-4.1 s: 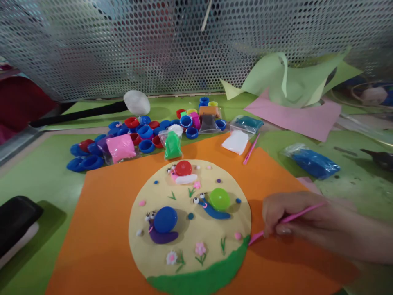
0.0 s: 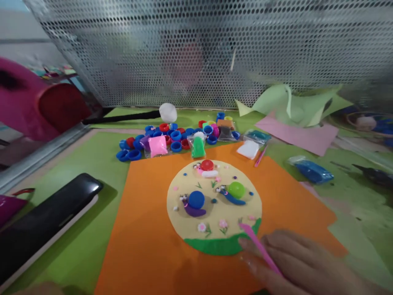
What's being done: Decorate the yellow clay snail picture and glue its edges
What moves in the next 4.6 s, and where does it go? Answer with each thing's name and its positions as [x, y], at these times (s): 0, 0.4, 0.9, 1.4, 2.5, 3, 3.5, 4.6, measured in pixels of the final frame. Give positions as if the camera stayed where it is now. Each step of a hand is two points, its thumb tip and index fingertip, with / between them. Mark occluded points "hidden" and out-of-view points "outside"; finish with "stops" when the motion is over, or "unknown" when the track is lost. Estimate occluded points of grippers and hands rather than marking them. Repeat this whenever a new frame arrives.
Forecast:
pink clay sculpting tool: [261, 249] [251, 234] hidden hidden [293, 245] [291, 227] [298, 227] [290, 223]
right hand: [267, 260]/[247, 235] [276, 265]/[248, 246] unknown

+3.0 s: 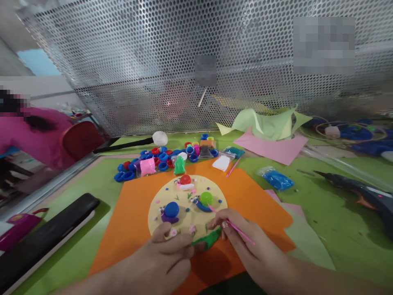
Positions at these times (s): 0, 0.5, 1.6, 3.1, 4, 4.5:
left hand: [182, 291]/[186, 273] [185, 294]/[196, 266] unknown

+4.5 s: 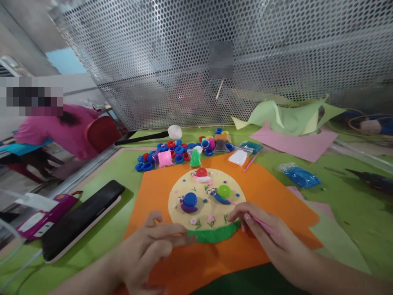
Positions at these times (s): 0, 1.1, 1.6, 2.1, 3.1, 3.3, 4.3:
pink clay sculpting tool: [257, 220] [251, 220] [246, 205] [244, 186] hidden hidden hidden
bag of teal clay: [250, 147] [250, 147] [250, 147] [250, 147] [250, 147] [250, 147] [196, 154]
bag of white clay: [238, 157] [238, 157] [238, 157] [238, 157] [270, 158] [269, 153] hidden
left hand: [165, 294]/[172, 260] [169, 202]/[165, 182] [171, 202]/[167, 182] [169, 190]/[169, 180] [170, 177]/[169, 169] [171, 176]/[168, 172] [187, 177]/[187, 161]
right hand: [243, 213]/[233, 222] [240, 212]/[230, 202] [239, 206]/[228, 196] [247, 198]/[235, 189] [264, 171]/[262, 166] [255, 165]/[253, 157] [211, 137]/[214, 134]

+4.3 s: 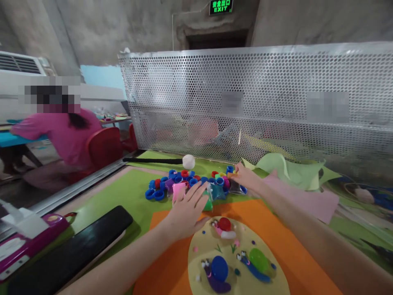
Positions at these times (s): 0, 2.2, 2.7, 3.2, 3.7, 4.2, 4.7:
bag of orange and brown clay: [234, 182] [254, 184] [238, 184] [253, 171] [268, 204] [273, 218] [273, 218]
blue bottle cap: hidden hidden hidden hidden [266, 167] [266, 171] [244, 181]
left hand: [209, 217]/[208, 197] [234, 180]/[236, 171] [227, 181]/[225, 177] [230, 186]/[229, 175] [219, 190]/[215, 181] [229, 209]/[228, 203] [216, 197]/[217, 185]
right hand: [229, 175]/[231, 172] [246, 171]/[246, 173] [231, 172]/[230, 175] [245, 163]/[245, 165] [255, 183]/[259, 186] [260, 169]/[261, 166] [236, 181]/[237, 178]

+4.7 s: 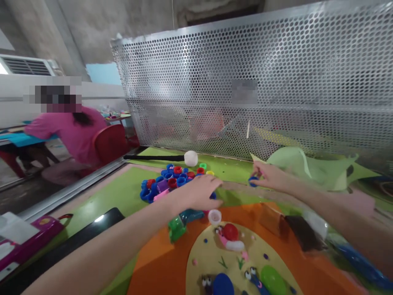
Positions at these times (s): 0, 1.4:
blue bottle cap: [253, 180] [224, 195]
right hand: [244, 181]/[246, 177] [213, 179]/[214, 175]

